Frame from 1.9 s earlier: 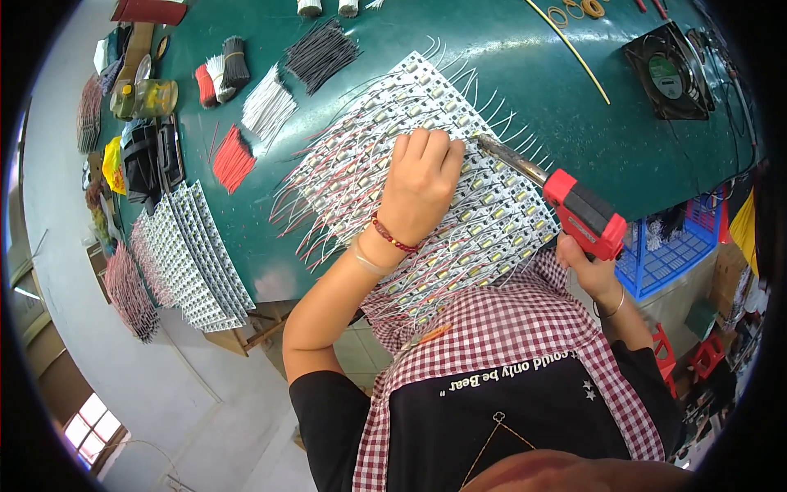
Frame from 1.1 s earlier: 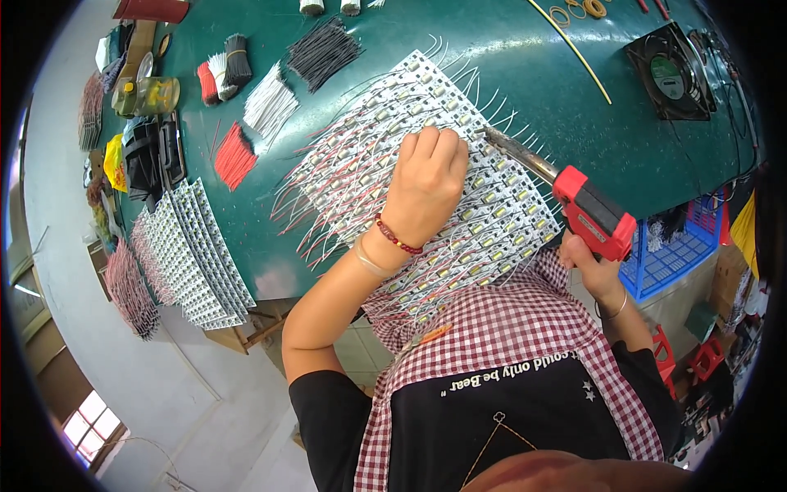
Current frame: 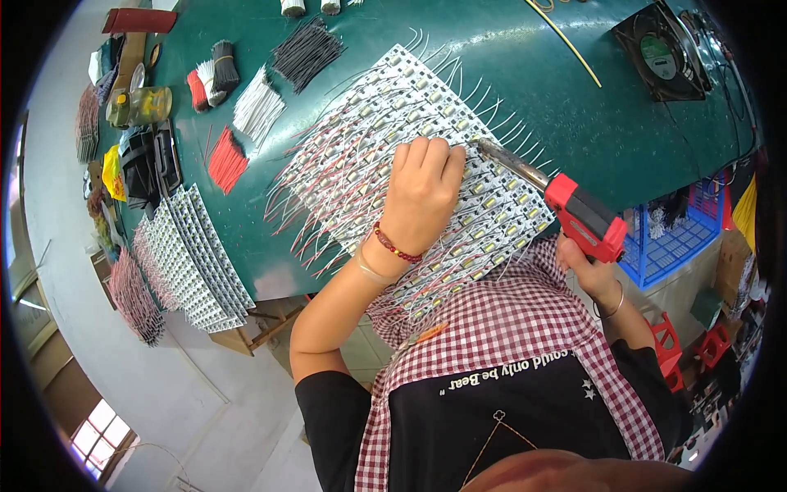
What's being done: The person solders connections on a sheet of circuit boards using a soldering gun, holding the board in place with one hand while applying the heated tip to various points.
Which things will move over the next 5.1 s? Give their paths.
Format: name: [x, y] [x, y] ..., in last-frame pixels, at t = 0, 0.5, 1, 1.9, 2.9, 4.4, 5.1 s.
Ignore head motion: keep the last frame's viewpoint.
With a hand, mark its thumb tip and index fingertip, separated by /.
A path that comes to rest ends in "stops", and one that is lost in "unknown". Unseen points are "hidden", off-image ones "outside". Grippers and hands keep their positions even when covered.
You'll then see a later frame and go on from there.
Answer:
red soldering gun: [580, 214] [583, 218] [588, 213] [581, 227] [583, 228] [576, 242] [586, 244]
left hand: [450, 167]/[463, 150] [451, 164]/[460, 151] [450, 166]/[459, 151] [447, 180]/[461, 160] [447, 181]/[451, 169] [456, 189]/[470, 180] [453, 189]/[462, 178]
right hand: [558, 247]/[556, 234] [557, 251]/[554, 237] [562, 243]/[558, 223] [557, 258]/[554, 251] [556, 258]/[551, 244] [552, 267]/[550, 255] [558, 265]/[554, 257]

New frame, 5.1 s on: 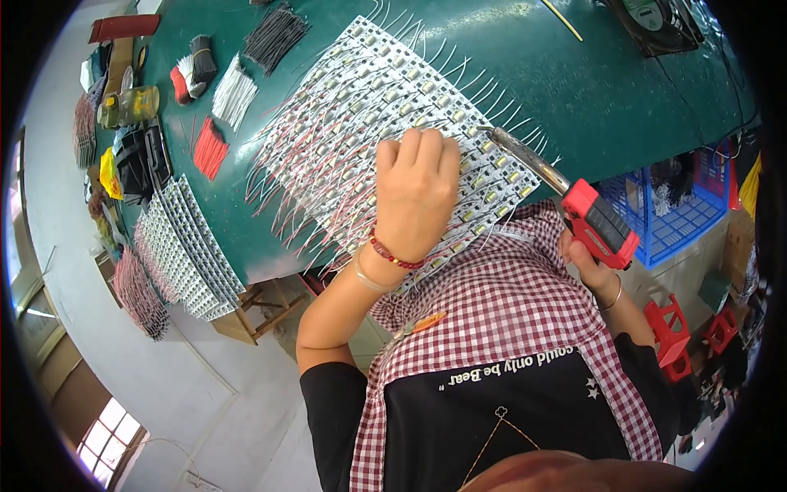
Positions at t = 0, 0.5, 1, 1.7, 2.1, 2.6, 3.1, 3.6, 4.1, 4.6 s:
red soldering gun: [595, 221] [593, 231] [589, 232] [585, 233] [593, 232] [594, 235] [588, 237] [589, 238] [593, 240] [597, 244]
left hand: [443, 160]/[453, 148] [455, 176]/[469, 160] [456, 171]/[469, 159] [455, 174]/[469, 157] [453, 176]/[461, 160] [460, 191]/[471, 169] [461, 181]/[471, 168] [462, 182]/[473, 170] [464, 180]/[474, 169] [441, 198]/[452, 188]
right hand: [565, 245]/[560, 236] [564, 255]/[561, 249] [560, 258]/[558, 248] [557, 258]/[555, 248] [560, 258]/[558, 249] [563, 257]/[560, 251] [559, 263]/[557, 252] [559, 263]/[557, 256] [560, 265]/[559, 257] [564, 266]/[562, 260]

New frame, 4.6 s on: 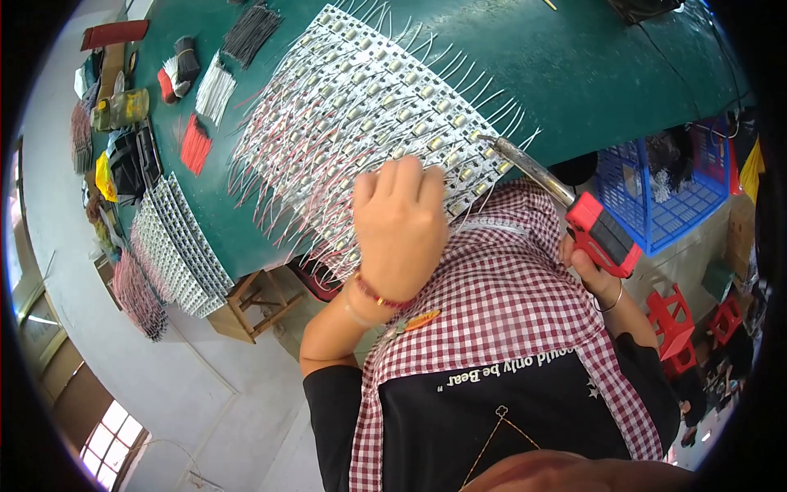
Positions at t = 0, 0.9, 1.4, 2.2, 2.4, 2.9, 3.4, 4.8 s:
red soldering gun: [600, 232] [591, 240] [599, 242] [637, 175] [638, 186] [635, 188] [611, 219] [598, 237]
short white wire: hidden hidden hidden hidden hidden [221, 97] [481, 167] [482, 155]
left hand: [429, 185]/[440, 174] [458, 173]/[469, 163] [462, 178]/[467, 161] [231, 100]/[226, 98] [232, 95]/[228, 97] [221, 98]/[220, 93] [456, 178]/[472, 167] [466, 185]/[471, 164]
right hand: [565, 257]/[563, 251] [558, 261]/[558, 252] [562, 267]/[562, 257] [617, 207]/[604, 166] [617, 215]/[604, 172] [612, 215]/[597, 171] [587, 248]/[575, 208] [564, 261]/[563, 256]

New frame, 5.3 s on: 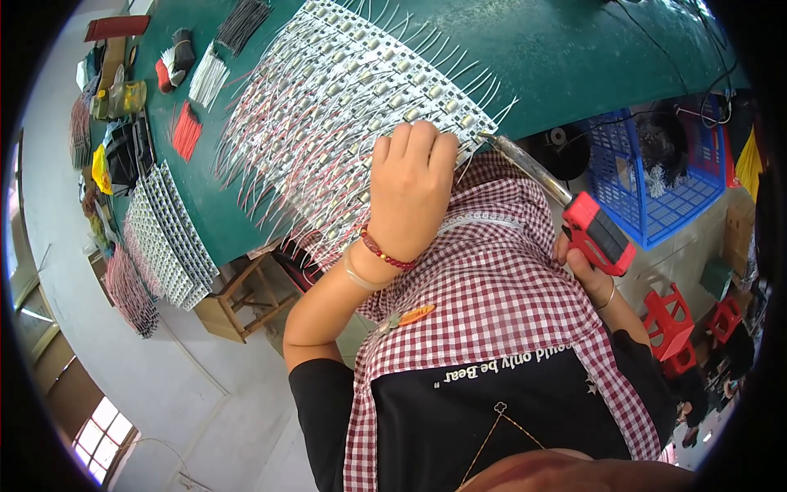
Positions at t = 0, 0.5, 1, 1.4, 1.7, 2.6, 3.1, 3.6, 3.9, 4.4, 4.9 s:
red soldering gun: [596, 231] [594, 228] [588, 230] [592, 232] [588, 231] [624, 191] [744, 175] hidden hidden hidden hidden
white circuit board sheet with wires: [350, 123] [350, 123] [350, 123] [350, 123] [350, 123] [350, 123] [358, 124] [351, 128] [353, 147] stops
small bunch of red wires: hidden hidden hidden hidden hidden hidden hidden hidden hidden [197, 120] [176, 121]
left hand: [450, 157]/[453, 146] [444, 150]/[445, 152] [454, 156]/[458, 153] [454, 157]/[458, 151] [457, 151]/[463, 148] [435, 172]/[452, 158] [434, 212]/[443, 162] [412, 211]/[407, 169] [237, 140]/[228, 134] [218, 120]/[215, 120] [172, 129]/[181, 122]
right hand: [560, 255]/[557, 251] [559, 253]/[557, 249] [555, 256]/[555, 249] [559, 257]/[557, 253] [558, 256]/[557, 252] [598, 221]/[583, 182] [722, 168]/[720, 128] [738, 113]/[729, 88] unknown

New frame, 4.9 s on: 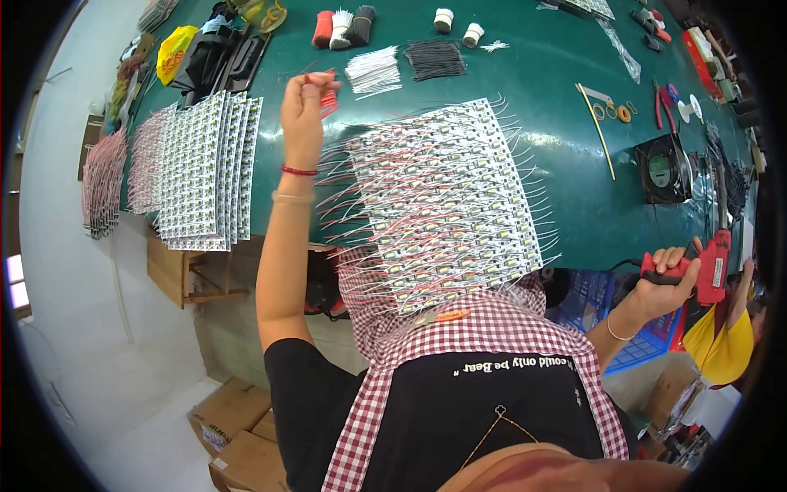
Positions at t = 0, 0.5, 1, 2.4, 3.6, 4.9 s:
red soldering gun: [711, 266] [701, 230] [585, 132] [548, 160] [573, 158] [553, 154]
small bunch of red wires: [322, 81] [355, 92] [519, 156] [521, 185] [530, 195] [470, 119]
left hand: [314, 84]/[325, 86] [352, 93]/[361, 89] [513, 160]/[519, 163] [514, 190]/[513, 187] [519, 198]/[524, 191] [459, 121]/[465, 114]
right hand: [698, 262]/[697, 235] [687, 236]/[681, 205] [548, 166]/[555, 155] [528, 190]/[541, 162] [543, 189]/[543, 189] [535, 174]/[538, 188]

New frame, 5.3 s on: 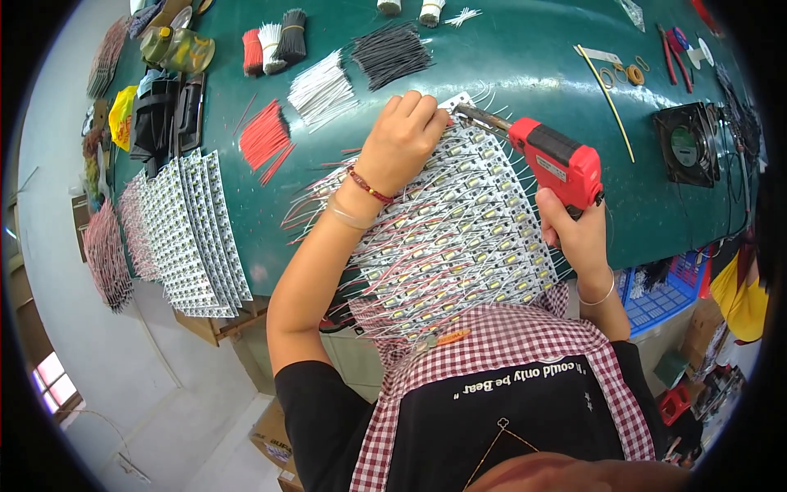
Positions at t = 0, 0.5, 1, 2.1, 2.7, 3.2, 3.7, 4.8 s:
red soldering gun: [556, 161] [577, 161] [572, 176] [571, 177] [573, 180] [596, 192] [576, 198] [593, 208]
small bunch of red wires: [448, 122] [448, 121] [459, 137] [456, 132] [457, 137] [454, 130] [468, 152] [471, 152]
left hand: [434, 128]/[437, 120] [437, 126]/[438, 118] [442, 143]/[454, 131] [434, 136]/[452, 128] [435, 138]/[452, 128] [438, 140]/[448, 127] [450, 159]/[463, 146] [453, 155]/[466, 143]
right hand: [535, 192]/[539, 198] [558, 194]/[552, 191] [554, 208]/[548, 201] [549, 210]/[550, 213] [550, 213]/[551, 220] [574, 220]/[569, 230] [555, 228]/[557, 234] [569, 236]/[568, 246]

